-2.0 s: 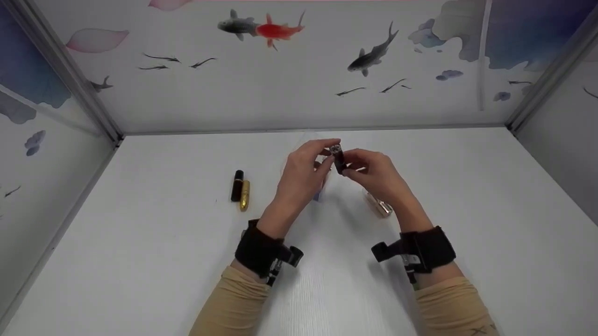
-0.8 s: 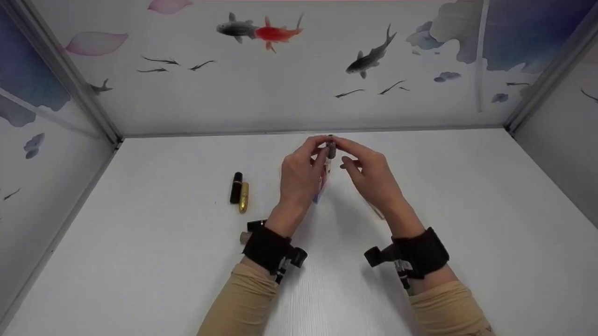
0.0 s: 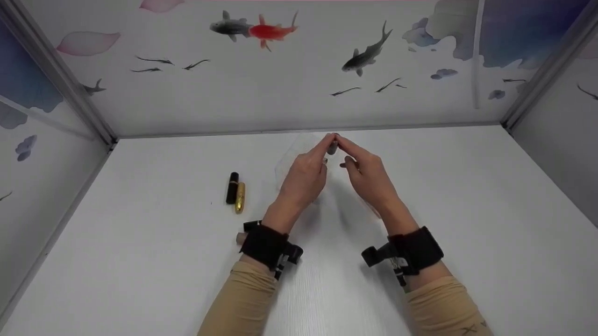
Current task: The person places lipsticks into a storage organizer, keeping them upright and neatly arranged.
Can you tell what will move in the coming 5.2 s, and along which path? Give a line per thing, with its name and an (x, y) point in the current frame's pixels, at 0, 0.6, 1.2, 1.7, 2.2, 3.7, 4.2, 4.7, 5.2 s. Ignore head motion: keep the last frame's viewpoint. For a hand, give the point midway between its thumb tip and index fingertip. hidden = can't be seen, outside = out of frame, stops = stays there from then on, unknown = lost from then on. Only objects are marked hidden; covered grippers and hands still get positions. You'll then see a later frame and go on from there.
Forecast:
dark lipstick with silver end: (333, 147) (331, 150) (330, 155) (329, 157) stops
left hand: (331, 149) (330, 151) (331, 155) (331, 158) (330, 159) (333, 169) (336, 165) (361, 180) (369, 198)
right hand: (345, 148) (343, 150) (340, 157) (339, 160) (339, 161) (337, 166) (350, 159) (370, 175) (378, 204)

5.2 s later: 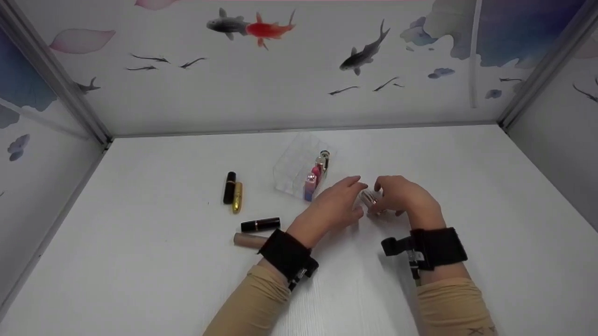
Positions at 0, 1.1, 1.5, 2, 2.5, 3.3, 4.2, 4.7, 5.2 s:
shiny rose-gold lipstick: (371, 202) (353, 182) (349, 163) (342, 159) (341, 158) (340, 140) stops
left hand: (367, 198) (352, 188) (350, 170) (345, 164) (347, 163) (346, 142) (337, 140) stops
right hand: (376, 203) (357, 186) (353, 163) (353, 155) (349, 152) (352, 138) stops

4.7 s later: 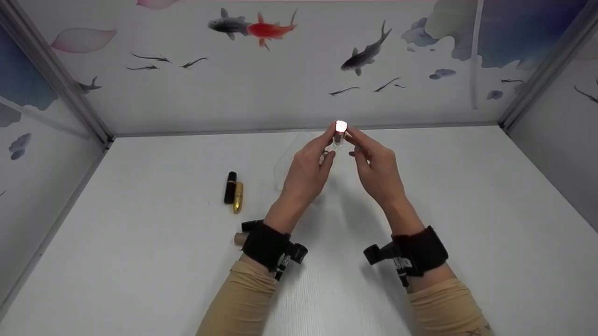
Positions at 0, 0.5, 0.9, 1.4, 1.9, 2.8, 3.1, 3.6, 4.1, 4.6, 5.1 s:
shiny rose-gold lipstick: (340, 133) (341, 137) (340, 137) (336, 140) (333, 145) (331, 149) stops
left hand: (337, 141) (338, 142) (335, 144) (334, 147) (333, 151) (333, 156) (335, 157) (336, 162) (336, 165) (334, 160) (321, 151)
right hand: (355, 137) (355, 138) (352, 141) (348, 145) (345, 150) (342, 154) (341, 155) (339, 159) (339, 161) (342, 159) (336, 152)

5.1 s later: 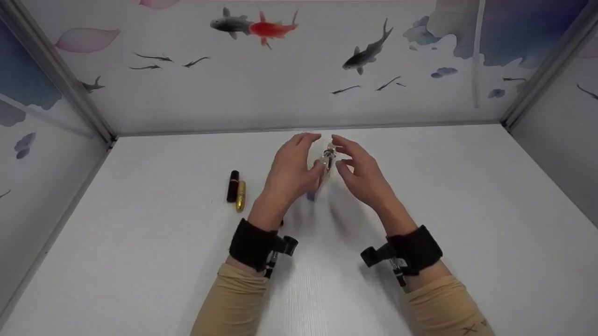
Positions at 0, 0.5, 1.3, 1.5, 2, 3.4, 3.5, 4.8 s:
black lipstick with gold band: (255, 222) (255, 222) (267, 223) (269, 223) (271, 220) (304, 171) (307, 167) (354, 126)
left hand: (324, 150) (288, 172) (266, 222) (265, 224) (267, 219) (299, 168) (303, 163) (354, 133)
right hand: (338, 151) (302, 186) (281, 223) (280, 226) (282, 223) (313, 174) (315, 171) (362, 123)

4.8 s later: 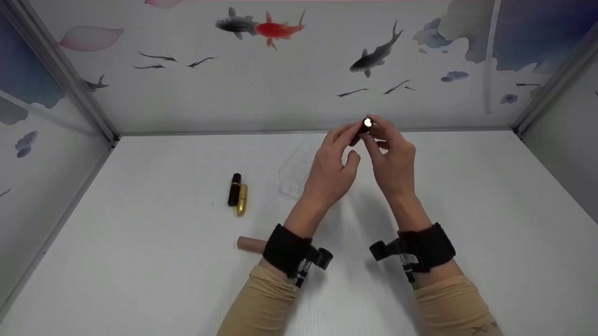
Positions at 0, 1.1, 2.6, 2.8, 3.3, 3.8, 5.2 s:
black lipstick with gold band: (361, 133) (356, 124) (344, 145) (343, 148) stops
left hand: (361, 139) (352, 137) (346, 154) (346, 156) (345, 159) (344, 159) (301, 162)
right hand: (369, 128) (364, 131) (354, 147) (353, 148) (351, 152) (351, 155) (325, 169)

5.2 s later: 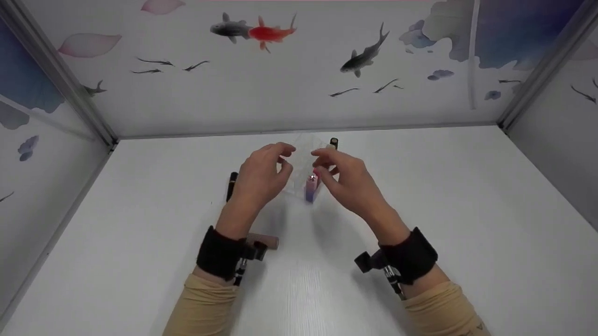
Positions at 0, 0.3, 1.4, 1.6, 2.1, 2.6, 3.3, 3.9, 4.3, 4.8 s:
tan lipstick tube: (263, 241) (263, 241) (255, 236) (256, 235) (271, 202) (284, 179) (298, 158) (303, 153) (299, 154) (299, 160)
left hand: (295, 159) (272, 187) (255, 235) (256, 232) (276, 202) (289, 170) (307, 152) (311, 148) (307, 147) (306, 154)
right hand: (318, 164) (292, 197) (274, 240) (273, 237) (287, 210) (290, 188) (300, 165) (306, 158) (312, 149) (312, 154)

